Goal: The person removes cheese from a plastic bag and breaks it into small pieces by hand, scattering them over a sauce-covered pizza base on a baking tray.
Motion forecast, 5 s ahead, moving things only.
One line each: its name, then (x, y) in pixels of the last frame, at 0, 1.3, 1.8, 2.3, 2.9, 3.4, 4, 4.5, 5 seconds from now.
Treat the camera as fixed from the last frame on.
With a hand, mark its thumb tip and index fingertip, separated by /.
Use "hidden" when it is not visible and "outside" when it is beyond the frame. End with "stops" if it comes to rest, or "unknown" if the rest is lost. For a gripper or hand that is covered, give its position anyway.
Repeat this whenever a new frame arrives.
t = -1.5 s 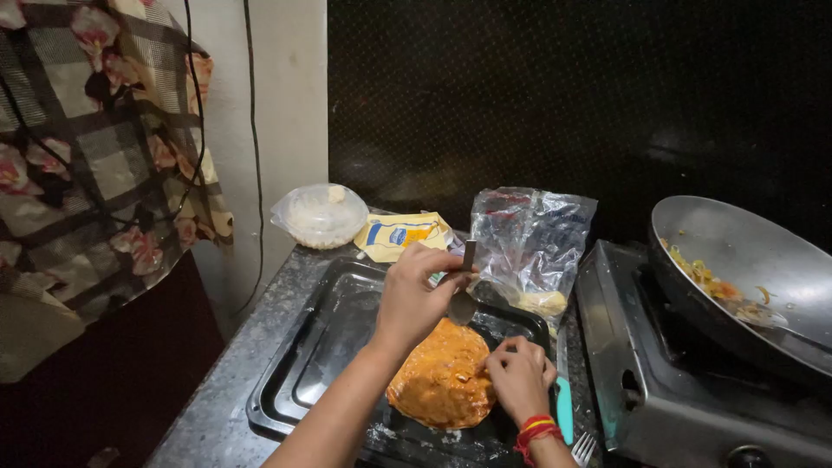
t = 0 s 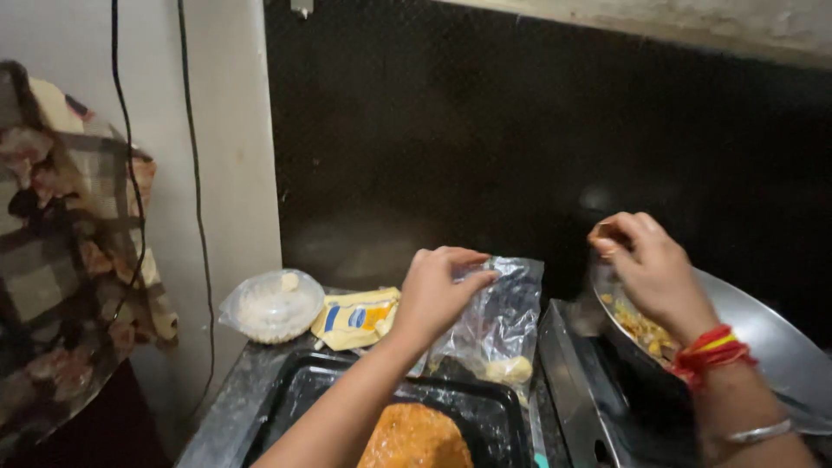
clear plastic cheese bag: (498, 320) (498, 320) (477, 311) (462, 209) (501, 287) (523, 340) (519, 344) (504, 357) (493, 405)
pale yellow cheese block: (507, 371) (507, 371) (507, 371) (476, 264) (416, 326) (418, 332) (413, 332) (408, 336) (422, 330)
left hand: (492, 276)/(481, 258) (451, 304)/(449, 298) (449, 341)/(451, 338) (458, 315)/(457, 329) (423, 329)/(426, 322) (420, 337)/(420, 332) (415, 332)/(413, 336) (407, 338)/(409, 333) (393, 302)/(392, 300)
right hand: (599, 238)/(594, 236) (510, 322)/(516, 293) (518, 271)/(516, 263) (560, 169)/(555, 174) (599, 285)/(602, 243) (606, 277)/(623, 254) (613, 307)/(628, 275) (604, 325)/(597, 317) (578, 379)/(501, 322)

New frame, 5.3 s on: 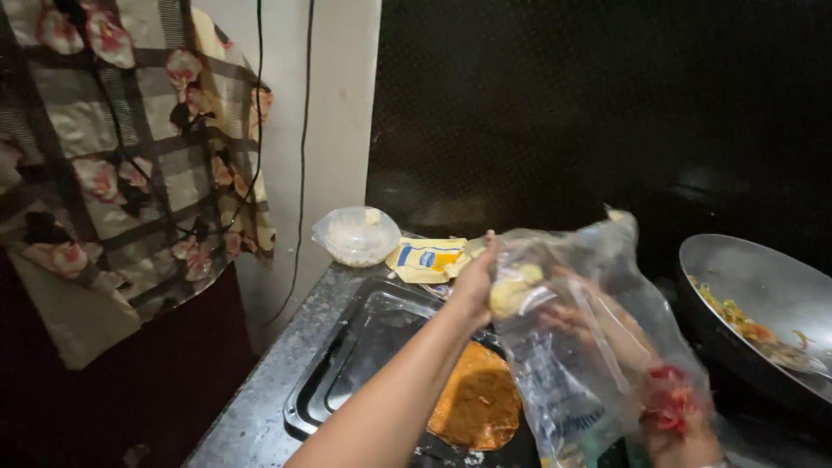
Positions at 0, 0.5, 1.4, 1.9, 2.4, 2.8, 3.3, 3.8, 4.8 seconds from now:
clear plastic cheese bag: (591, 331) (564, 333) (569, 302) (576, 319) (573, 316) (530, 294) (477, 275) (497, 267) (497, 272)
pale yellow cheese block: (514, 289) (540, 330) (558, 305) (557, 295) (569, 288) (551, 286) (587, 271) (520, 295) (483, 354)
left hand: (494, 233)/(524, 244) (508, 244)/(527, 252) (493, 253)/(512, 267) (525, 296)/(532, 267) (521, 279)/(521, 259) (450, 243)/(463, 247) (403, 246)/(413, 252) (480, 270)/(470, 293) (489, 341)/(490, 350)
right hand: (559, 310)/(553, 275) (523, 306)/(516, 282) (573, 273)/(554, 270) (558, 278)/(546, 271) (550, 282)/(543, 271) (561, 283)/(552, 273) (588, 269)/(600, 253) (531, 292)/(529, 280) (500, 334)/(491, 332)

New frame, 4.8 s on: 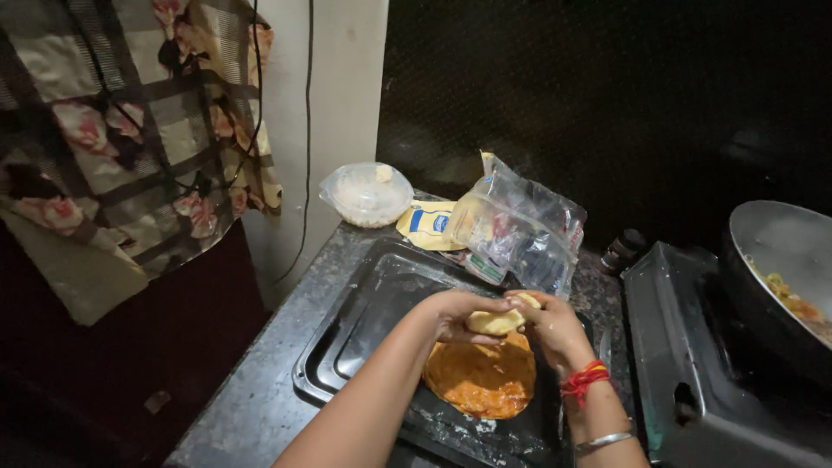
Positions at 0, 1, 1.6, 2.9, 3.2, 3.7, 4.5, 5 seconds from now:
pale yellow cheese block: (499, 319) (429, 336) (400, 324) (397, 304) stops
small crumbly cheese piece: hidden (471, 339) hidden (457, 324) (469, 313) (473, 308) (458, 315) (478, 313)
left hand: (506, 306)/(506, 315) (431, 324)/(432, 324) (407, 313)/(409, 314) (400, 290)/(405, 292) stops
right hand: (518, 299)/(508, 296) (461, 349)/(460, 343) (447, 332)/(442, 336) (453, 315)/(454, 319) (463, 314)/(463, 310) (470, 312)/(471, 304) (458, 306)/(458, 310) (476, 316)/(477, 315)

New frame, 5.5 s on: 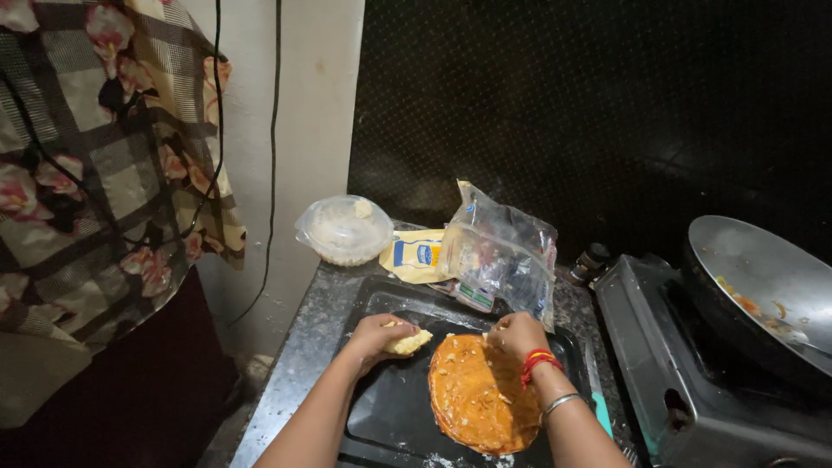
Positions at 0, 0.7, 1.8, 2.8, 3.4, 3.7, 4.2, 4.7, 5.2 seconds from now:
small crumbly cheese piece: (490, 337) (509, 340) (521, 364) (530, 382) (525, 377) (530, 390) (525, 393) (526, 403) (519, 413)
right hand: (492, 337)/(497, 335) (509, 342)/(512, 340) (521, 361)/(519, 357) (530, 375)/(526, 374) (524, 369)/(526, 386) (533, 387)/(530, 384) (529, 384)/(532, 395) (525, 396)/(521, 396) (523, 410)/(521, 409)

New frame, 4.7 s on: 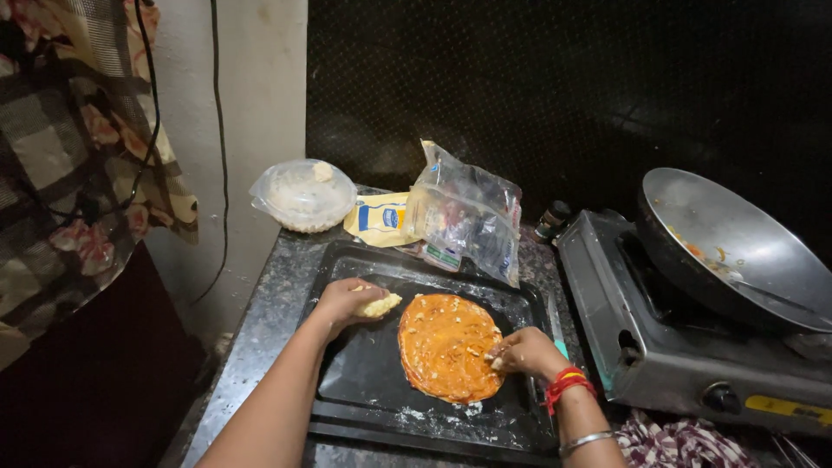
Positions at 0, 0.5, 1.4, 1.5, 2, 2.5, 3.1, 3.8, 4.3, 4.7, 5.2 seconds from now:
small crumbly cheese piece: (497, 361) (490, 371) (472, 373) (472, 371) (473, 370) (480, 363) (471, 364) (467, 369) (459, 374) (454, 359) (460, 345)
right hand: (495, 355)/(492, 355) (494, 368)/(492, 367) (475, 371)/(476, 367) (475, 371)/(471, 369) (471, 363)/(475, 368) (478, 369)/(480, 365) (469, 363)/(465, 358) (466, 370)/(460, 361) (466, 378)/(460, 370) (462, 358)/(450, 349) (463, 328)/(463, 338)

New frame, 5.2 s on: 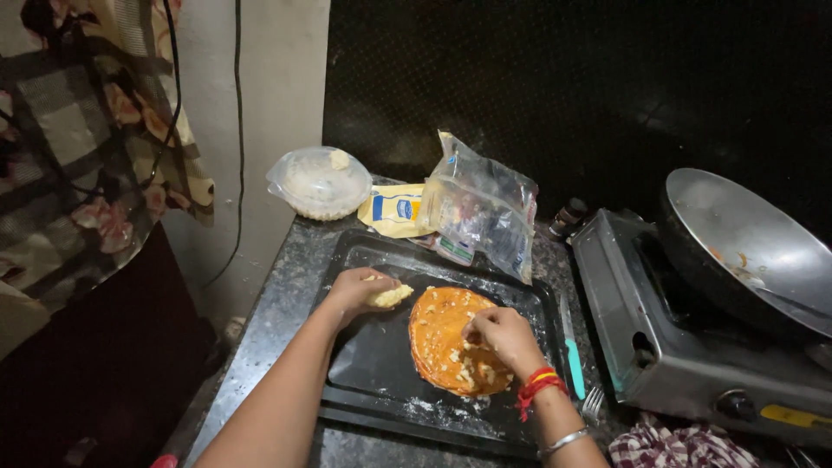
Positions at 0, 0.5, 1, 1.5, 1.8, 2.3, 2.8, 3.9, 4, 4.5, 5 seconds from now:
pale yellow cheese block: (393, 296) (391, 296) (392, 295) (391, 296) (392, 295) (397, 261) (390, 269) (395, 276) (394, 276) (391, 281) (406, 281)
left hand: (394, 283)/(391, 284) (393, 283)/(391, 284) (393, 282)/(392, 283) (393, 283)/(392, 283) (393, 281)/(391, 283) (394, 245)/(402, 247) (388, 250)/(396, 256) (390, 258)/(399, 259) (391, 257)/(399, 260) (387, 262)/(395, 265) (406, 269)/(409, 265)
right hand: (473, 324)/(473, 334) (502, 321)/(485, 310) (530, 371)/(531, 362) (508, 392)/(526, 369) (522, 353)/(527, 346) (478, 333)/(478, 327) (430, 288)/(436, 288) (425, 295)/(431, 289) (433, 293)/(441, 288) (427, 298)/(428, 291) (473, 306)/(471, 299)

